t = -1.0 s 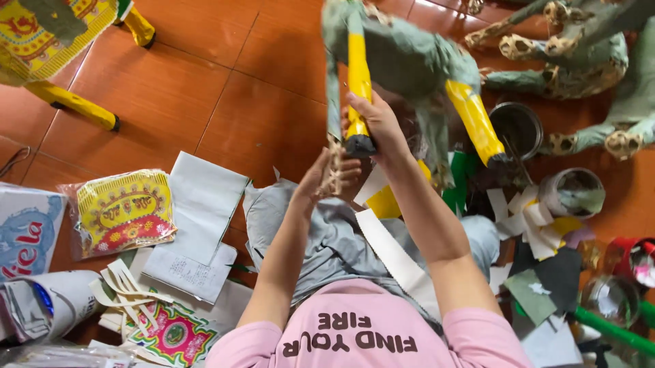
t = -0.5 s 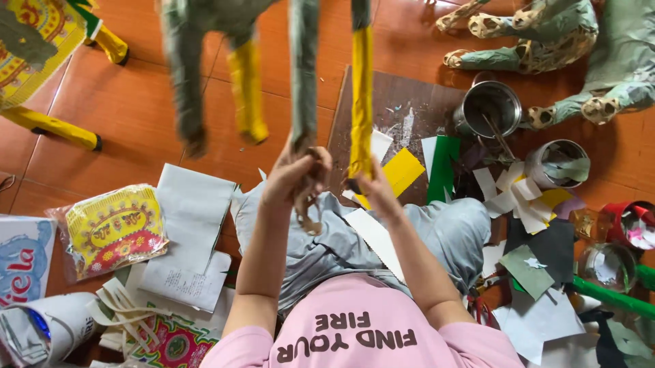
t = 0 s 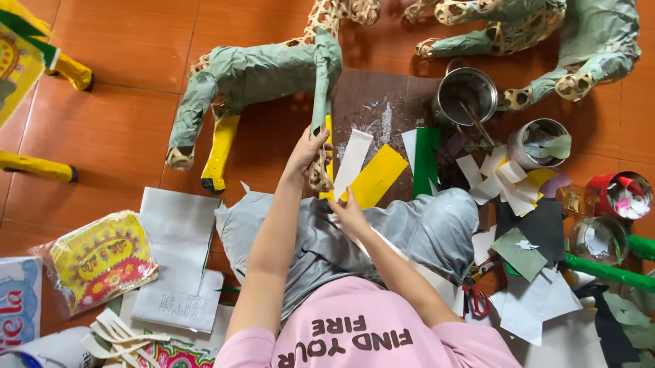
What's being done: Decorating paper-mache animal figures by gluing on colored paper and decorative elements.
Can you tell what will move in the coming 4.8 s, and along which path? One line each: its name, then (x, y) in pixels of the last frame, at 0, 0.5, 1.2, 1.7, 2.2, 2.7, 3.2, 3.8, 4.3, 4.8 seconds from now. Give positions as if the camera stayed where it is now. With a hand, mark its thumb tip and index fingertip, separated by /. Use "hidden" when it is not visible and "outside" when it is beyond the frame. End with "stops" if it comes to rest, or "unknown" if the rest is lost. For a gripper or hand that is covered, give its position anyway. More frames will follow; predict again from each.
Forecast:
black paper sheet: (534, 225) (534, 225) (534, 225) (534, 225) (561, 234) (557, 232) (557, 231) (370, 188) (365, 199) (367, 191)
left hand: (328, 129)/(324, 124) (316, 270)/(316, 260) (289, 300)/(277, 316) (300, 238)/(301, 236) (327, 246)/(326, 239) (327, 245)/(326, 239) (335, 241)/(338, 235) (340, 197)/(344, 208) (334, 199)/(339, 202) (333, 206)/(330, 192)
right hand: (329, 202)/(343, 187) (365, 280)/(363, 271) (390, 291)/(387, 292) (509, 231)/(513, 233) (513, 222)/(515, 223) (519, 224)/(524, 227) (508, 211)/(515, 222) (370, 205)/(372, 202) (394, 195)/(390, 189) (401, 192)/(403, 190)

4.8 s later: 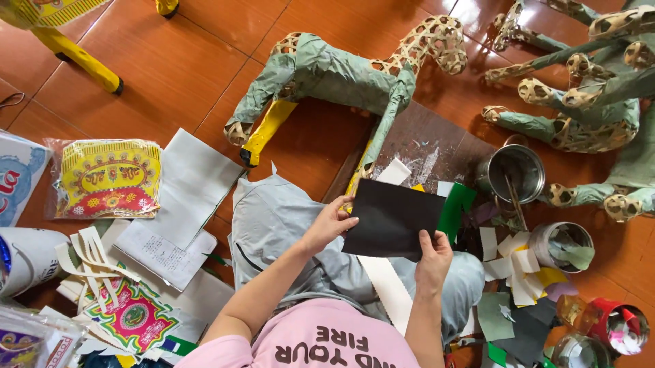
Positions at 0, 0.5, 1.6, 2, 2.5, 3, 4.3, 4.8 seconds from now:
black paper sheet: (394, 219) (390, 220) (382, 226) (382, 225) (388, 228) (387, 225) (377, 241) (369, 224)
left hand: (357, 220)/(357, 206) (353, 219)/(352, 220) (382, 235)/(383, 208) (374, 226)/(384, 202) (374, 217)/(376, 217) (372, 220)/(376, 214) (344, 228)/(347, 221) (329, 207)/(338, 207)
right hand: (423, 232)/(426, 231) (428, 233)/(429, 235) (389, 234)/(395, 239) (384, 233)/(392, 237) outside (386, 241)/(396, 232) (415, 248)/(412, 234) (395, 229)/(392, 214)

